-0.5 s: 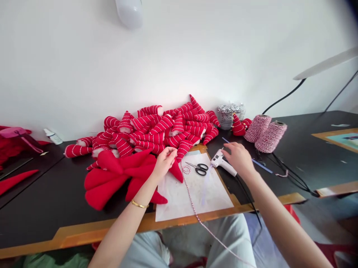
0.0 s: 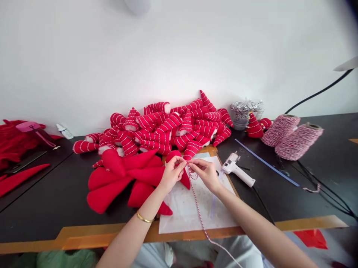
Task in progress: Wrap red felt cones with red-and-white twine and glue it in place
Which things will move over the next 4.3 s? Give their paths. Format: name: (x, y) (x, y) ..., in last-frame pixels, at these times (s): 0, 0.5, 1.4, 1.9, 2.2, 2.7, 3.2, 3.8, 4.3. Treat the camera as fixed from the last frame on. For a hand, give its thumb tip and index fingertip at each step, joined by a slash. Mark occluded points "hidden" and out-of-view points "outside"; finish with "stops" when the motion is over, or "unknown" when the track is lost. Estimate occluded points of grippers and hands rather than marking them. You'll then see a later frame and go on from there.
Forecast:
left hand: (188, 162)/(184, 164) (190, 164)/(186, 167) (186, 167)/(188, 169) (187, 167)/(187, 169) (187, 168)/(188, 171) (186, 167)/(187, 169) (187, 169)/(188, 171) (188, 170)/(190, 172) (189, 165)/(186, 167)
right hand: (189, 165)/(187, 164) (191, 167)/(190, 169) (189, 169)/(187, 169) (189, 169)/(188, 170) (191, 171)/(189, 172) (190, 170)/(187, 171) (190, 171)/(191, 173) (192, 173)/(192, 174) (192, 165)/(190, 171)

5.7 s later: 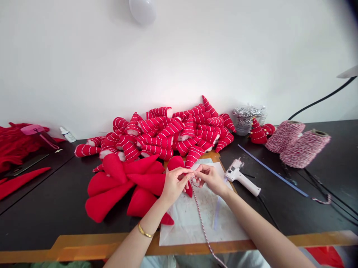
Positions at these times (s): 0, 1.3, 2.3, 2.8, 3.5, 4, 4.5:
red-and-white twine strand: (197, 203) (199, 207) (201, 207) (200, 206) (199, 206) (199, 206) (210, 234)
left hand: (194, 173)/(194, 174) (193, 176)/(191, 178) (194, 172)/(194, 174) (195, 175)/(193, 177) (193, 173)/(194, 179) (194, 174)/(194, 175) (199, 191)/(199, 197)
right hand: (193, 173)/(196, 177) (193, 173)/(193, 179) (196, 171)/(195, 176) (194, 174)/(195, 180) (199, 169)/(196, 177) (194, 170)/(193, 177) (199, 165)/(200, 171)

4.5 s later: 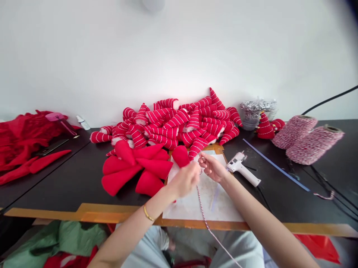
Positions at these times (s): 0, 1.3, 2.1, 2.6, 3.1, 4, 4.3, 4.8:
white hot glue gun: (241, 167) (241, 167) (241, 167) (241, 167) (241, 167) (226, 162) (220, 160) (225, 149)
red felt cone: (182, 157) (182, 157) (186, 168) (179, 158) (175, 156) (184, 172) (182, 171) (177, 168)
red-and-white twine strand: (199, 197) (199, 197) (199, 197) (199, 197) (181, 196) (187, 192) stops
black-handled scissors: hidden hidden (212, 171) (212, 171) (212, 171) (212, 171) (210, 170) (221, 163)
left hand: (199, 175)/(198, 180) (195, 173)/(198, 165) (181, 167)/(192, 160) (172, 148)/(172, 144) (165, 148)/(163, 143) (185, 156)/(183, 153) (182, 155)/(180, 151) (177, 151)/(177, 150)
right hand: (201, 153)/(201, 159) (199, 157)/(196, 157) (191, 208)/(190, 207) (206, 157)/(200, 160) (186, 190)/(181, 189) unknown

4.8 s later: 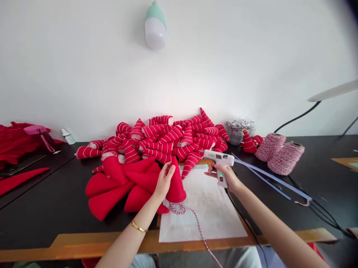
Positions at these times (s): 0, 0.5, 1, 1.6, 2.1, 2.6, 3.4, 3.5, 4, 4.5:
white hot glue gun: (220, 162) (202, 173) (201, 172) stops
red felt cone: (175, 184) (179, 187) (180, 189) stops
black-handled scissors: (220, 178) (230, 172) stops
left hand: (175, 166)/(175, 164) (179, 170)/(175, 167) (181, 171)/(178, 169) stops
right hand: (214, 164)/(213, 167) (194, 179)/(197, 189) stops

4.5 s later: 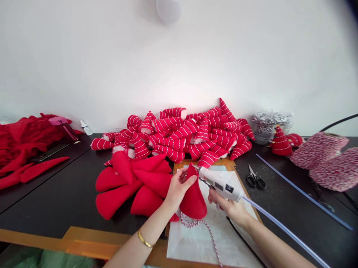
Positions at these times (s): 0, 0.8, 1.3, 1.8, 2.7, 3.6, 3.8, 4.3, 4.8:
white hot glue gun: (223, 186) (223, 186) (223, 186) (223, 186) (237, 171) (223, 175) (221, 176) stops
red felt cone: (193, 197) (193, 197) (193, 197) (193, 198) (213, 184) (213, 196) (211, 196) (210, 199) (210, 200)
left hand: (196, 176)/(192, 171) (196, 176)/(192, 171) (196, 176)/(192, 171) (197, 176)/(192, 170) (200, 178)/(193, 182) (199, 163)/(195, 167) (200, 170)/(197, 172) (202, 175)/(200, 177) (202, 173)/(197, 177)
right hand: (208, 189)/(212, 201) (209, 189)/(212, 202) (209, 189)/(212, 202) (209, 189)/(213, 202) (219, 175)/(219, 163) (209, 185)/(212, 177) (207, 187)/(210, 180) (206, 191)/(206, 173) (206, 190)/(208, 180)

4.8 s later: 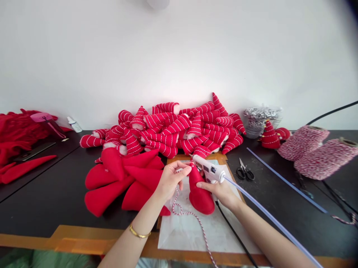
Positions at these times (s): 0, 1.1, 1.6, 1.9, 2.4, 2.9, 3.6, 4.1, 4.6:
red felt cone: (200, 193) (196, 187) (195, 187) (196, 188) (195, 188) (195, 188) (195, 189) (195, 189) hidden
left hand: (192, 167)/(188, 172) (182, 160)/(180, 165) (183, 160)/(180, 164) (183, 161)/(180, 165) stops
right hand: (196, 184)/(199, 174) (206, 182)/(205, 183) (203, 183)/(204, 184) (203, 182)/(204, 181) (203, 182)/(204, 185) unknown

